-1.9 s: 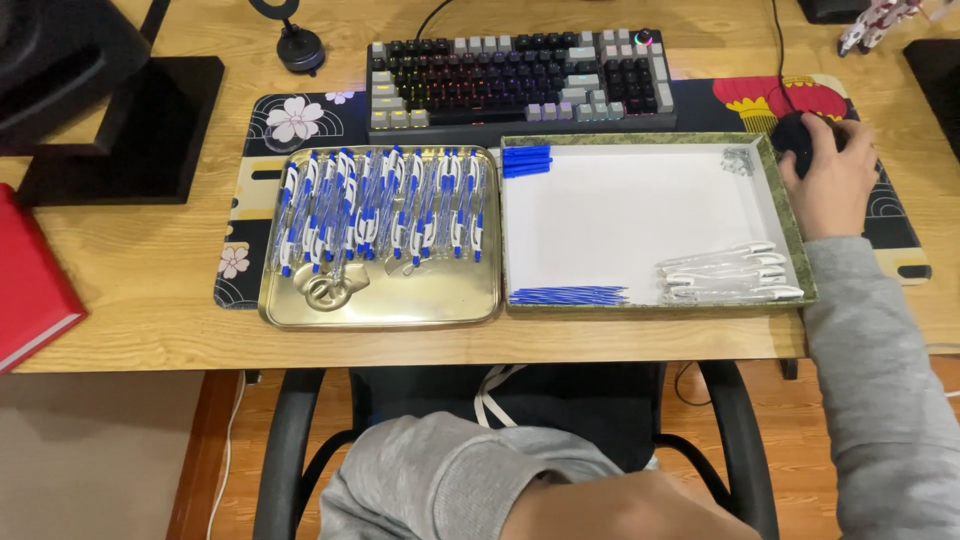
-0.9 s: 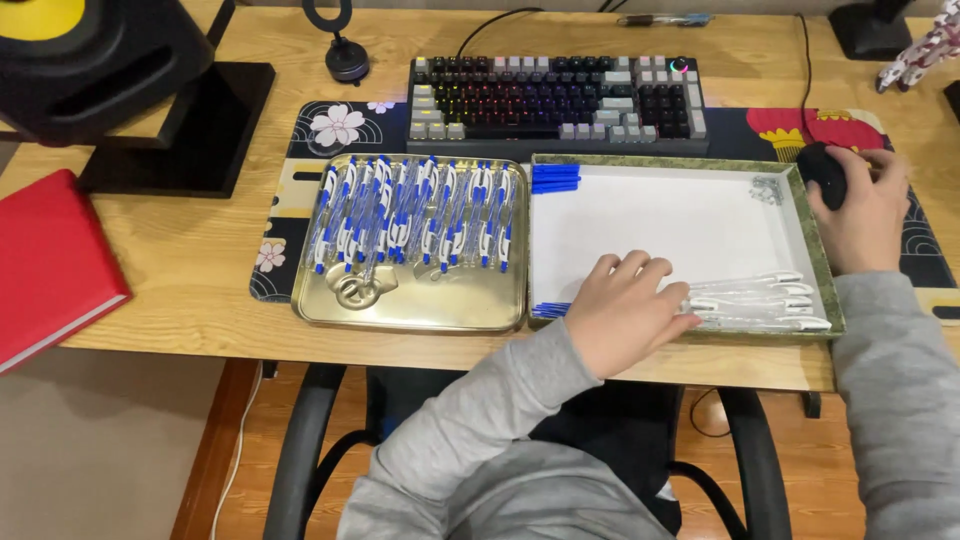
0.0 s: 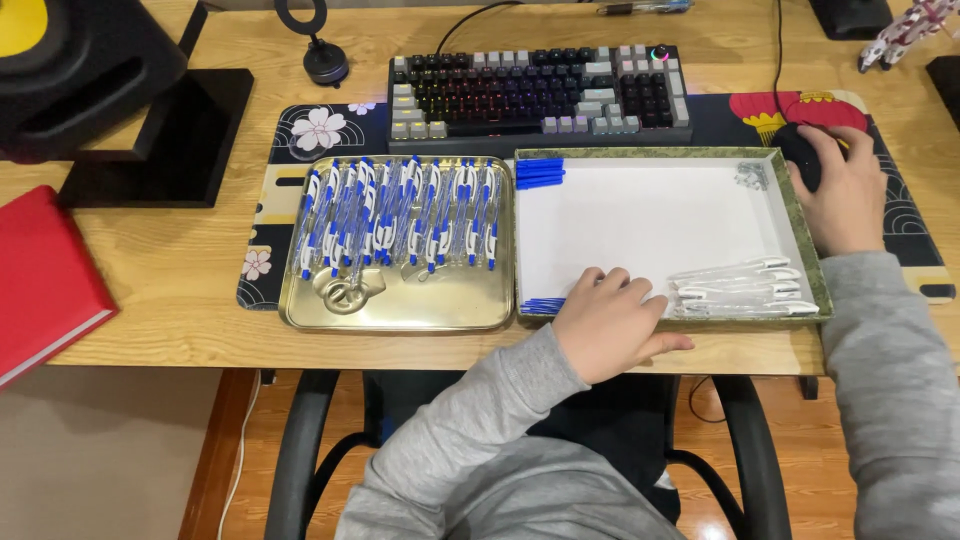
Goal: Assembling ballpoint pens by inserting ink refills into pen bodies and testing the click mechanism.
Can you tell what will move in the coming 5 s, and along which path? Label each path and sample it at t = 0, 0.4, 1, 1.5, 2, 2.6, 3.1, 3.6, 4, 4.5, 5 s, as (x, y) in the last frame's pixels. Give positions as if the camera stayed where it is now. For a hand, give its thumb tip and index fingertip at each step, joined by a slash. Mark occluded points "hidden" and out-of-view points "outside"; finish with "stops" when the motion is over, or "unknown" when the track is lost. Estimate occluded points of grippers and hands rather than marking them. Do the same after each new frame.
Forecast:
black computer mouse: (804, 156) (803, 156) (825, 161) (824, 159) (831, 159) (831, 168) (831, 176) stops
clear pen barrel with white clip: (730, 268) (730, 268) (730, 268) (730, 268) (726, 262) (720, 263) (704, 246) (641, 251) (611, 258) (612, 255) (605, 271)
small metal spring: hidden hidden hidden hidden hidden hidden (753, 197) (715, 209) (669, 245) (671, 242) hidden
left hand: (689, 349)/(647, 315) (687, 350)/(648, 315) (688, 306)/(654, 293) (724, 285)/(689, 301) (696, 279)/(682, 288) (646, 277)/(671, 285) (627, 266)/(652, 272) (576, 269)/(604, 247) (550, 275)/(572, 257) (547, 275)/(571, 257) (540, 286)/(575, 256)
right hand: (789, 166)/(805, 127) (788, 167)/(804, 127) (815, 172)/(839, 135) (810, 171)/(829, 132) (818, 163)/(844, 133) (759, 165)/(765, 164) (745, 195)/(756, 196) (719, 220)/(723, 213) (676, 253)/(669, 242) (684, 250)/(676, 242) (670, 282)/(652, 245)

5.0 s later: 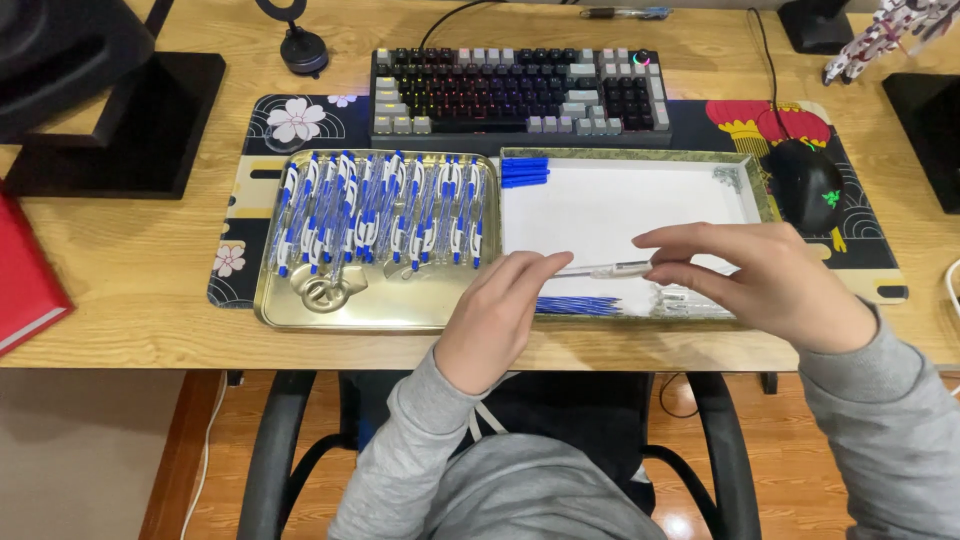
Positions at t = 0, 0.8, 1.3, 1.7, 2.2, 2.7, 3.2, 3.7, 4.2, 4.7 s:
black computer mouse: (807, 186) (807, 186) (807, 186) (807, 186) (807, 186) (807, 186) (791, 174) stops
clear pen barrel with white clip: (597, 272) (475, 322) (493, 326) (524, 348) (526, 373) (509, 372) (504, 367) (513, 379) stops
thin blue ink refill: hidden (562, 301) (565, 236) (590, 276) (590, 320) (562, 334) hidden hidden hidden hidden
left hand: (530, 285)/(566, 256) (463, 337)/(473, 310) (493, 350)/(498, 310) (525, 357)/(536, 329) (538, 362)/(546, 357) (538, 363)/(540, 340) (528, 361)/(540, 351) (540, 375)/(552, 364) stops
right hand: (659, 282)/(641, 246) (563, 305)/(565, 304) (577, 248)/(556, 208) (584, 291)/(577, 223) (618, 298)/(629, 282) (582, 330)/(576, 307) (776, 171)/(790, 144) (779, 189)/(808, 150) stops

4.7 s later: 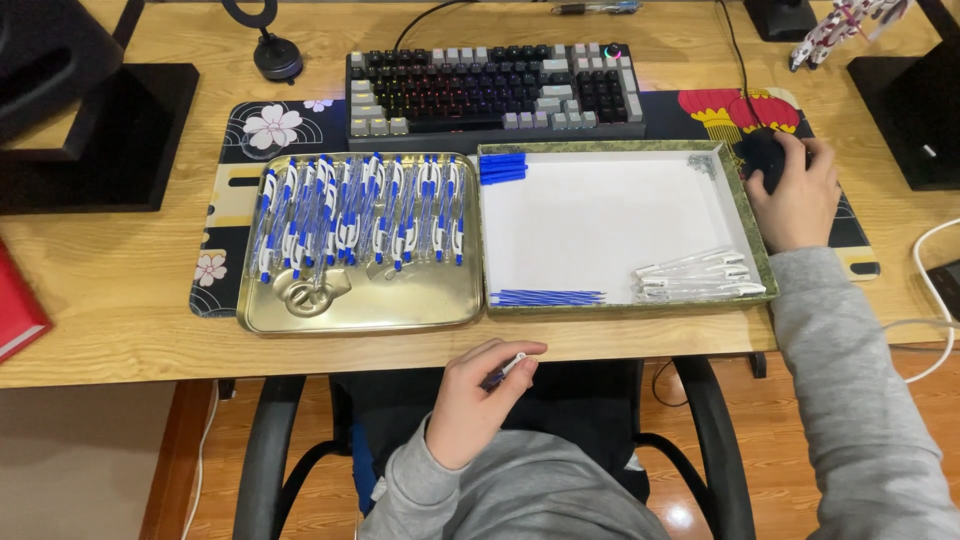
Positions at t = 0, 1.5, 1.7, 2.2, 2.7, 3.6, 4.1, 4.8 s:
black computer mouse: (766, 162) (789, 167) stops
clear pen barrel with white clip: (504, 369) (486, 350) (466, 343) (468, 344) (494, 346) (498, 374) (500, 380) (461, 388)
blue pen plunger: hidden (502, 180) (500, 180) (523, 224) (554, 287) (542, 346) (532, 363) (457, 349)
left hand: (531, 363)/(542, 352) (494, 349)/(499, 338) (463, 338)/(480, 338) (469, 339)/(482, 338) (494, 341)/(516, 338) (523, 360)/(532, 354) (530, 368)/(537, 361) (444, 337)/(448, 384)
right hand: (757, 177)/(779, 137) (526, 223)/(514, 183) (521, 207)/(510, 179) (534, 198)/(539, 207) (543, 296)/(536, 291) (554, 358)/(534, 345) (546, 374)/(525, 358) (528, 450)/(511, 446)

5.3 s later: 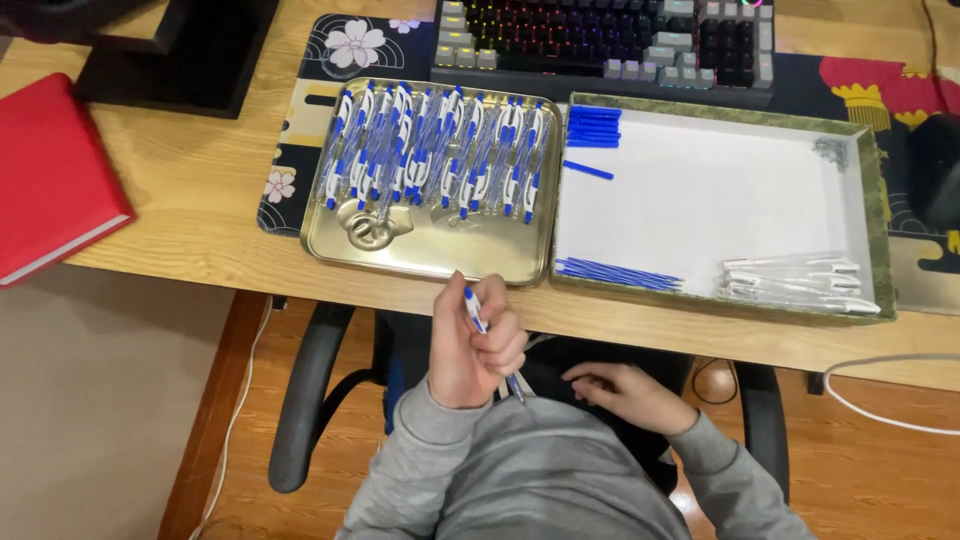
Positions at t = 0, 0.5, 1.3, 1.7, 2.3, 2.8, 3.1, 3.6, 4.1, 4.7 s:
clear pen barrel with white clip: (492, 342) (447, 91) (453, 92) (470, 90) (453, 107) hidden hidden hidden hidden hidden
blue pen plunger: (470, 294) (460, 62) (466, 63) (485, 65) (460, 87) hidden hidden hidden hidden hidden
clear pen barrel with white clip: hidden hidden hidden hidden hidden hidden hidden (774, 258) (567, 359) (500, 305)
left hand: (458, 273)/(483, 317) (433, 123)/(442, 59) (433, 111)/(441, 69) (455, 121)/(467, 92) (452, 132)/(463, 120) (487, 131)/(464, 119) (529, 202)/(518, 178) (501, 286)/(513, 273) (585, 358)/(594, 336) (488, 302)/(508, 343)
right hand: (576, 385)/(563, 378) (575, 394)/(556, 388) (575, 390)/(559, 385) (574, 388)/(563, 383) (571, 394)/(562, 388) (697, 389)/(664, 376) (752, 263)/(738, 237) (788, 245)/(785, 253) (611, 368)/(592, 345) (883, 141)/(883, 161)

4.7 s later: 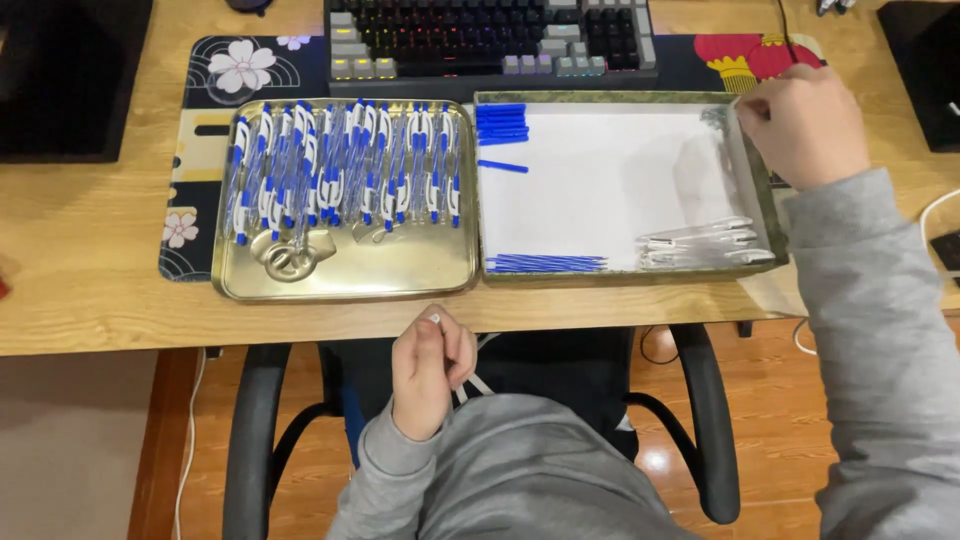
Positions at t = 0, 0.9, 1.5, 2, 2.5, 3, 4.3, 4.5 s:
clear pen barrel with white clip: (437, 321) (467, 327) (509, 335) (514, 338) (519, 351) (519, 353) (507, 338) (510, 337)
small metal spring: hidden hidden (686, 147) (696, 135) (551, 340) hidden hidden hidden
thin blue ink refill: hidden hidden hidden hidden hidden hidden (545, 232) (574, 230)
left hand: (423, 322)/(452, 357) (462, 324)/(477, 364) (520, 337)/(529, 331) (527, 340)/(536, 324) (545, 351)/(549, 331) (549, 353)/(551, 332) (524, 336)/(538, 323) (521, 331)/(538, 320)
right hand: (756, 110)/(759, 128) (711, 123)/(724, 121) (693, 152)/(690, 159) (703, 140)/(693, 138) (561, 350)/(551, 336) (558, 347)/(549, 334) (543, 233)/(538, 238) (560, 222)/(545, 171)

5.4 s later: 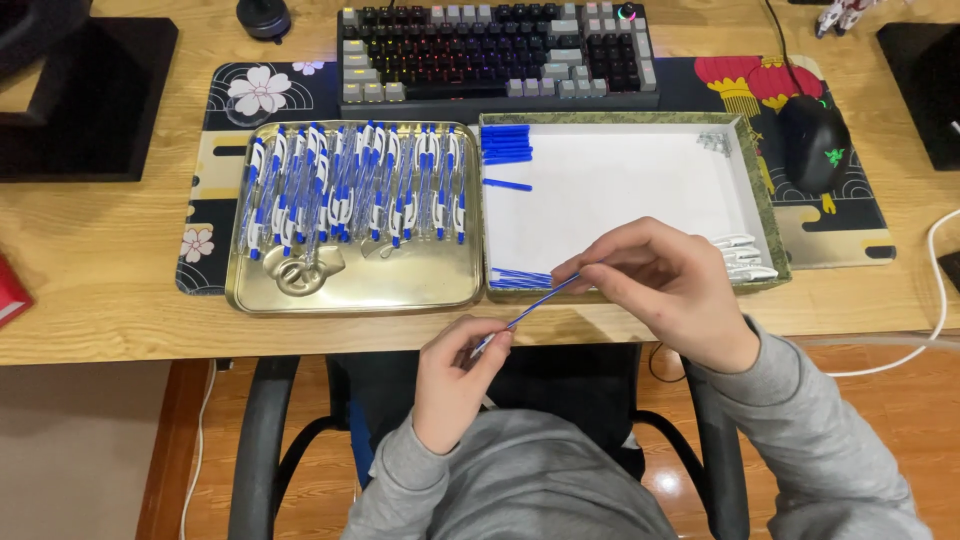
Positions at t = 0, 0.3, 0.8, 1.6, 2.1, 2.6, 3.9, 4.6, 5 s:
blue pen plunger: (507, 185) (507, 185) (498, 184) (555, 284) (572, 332) (576, 351) (523, 349) (323, 278) (337, 196)
clear pen barrel with white clip: (482, 347) (475, 346) (485, 351) (503, 353) (514, 353) (522, 361) (504, 359) (352, 300) (373, 166)
left hand: (508, 337)/(510, 333) (500, 336)/(503, 329) (512, 344)/(512, 337) (524, 348)/(526, 344) (528, 352)/(531, 346) (544, 357)/(546, 352) (526, 351)/(523, 344) (336, 292)/(355, 282) (366, 185)/(361, 171)
right hand: (588, 276)/(590, 266) (572, 289)/(576, 282) (519, 199)/(528, 198) (545, 294)/(514, 273) (555, 340)/(538, 333) (558, 366)/(558, 361) (544, 359)/(514, 334) (553, 373)/(524, 348) (557, 360)/(530, 343)

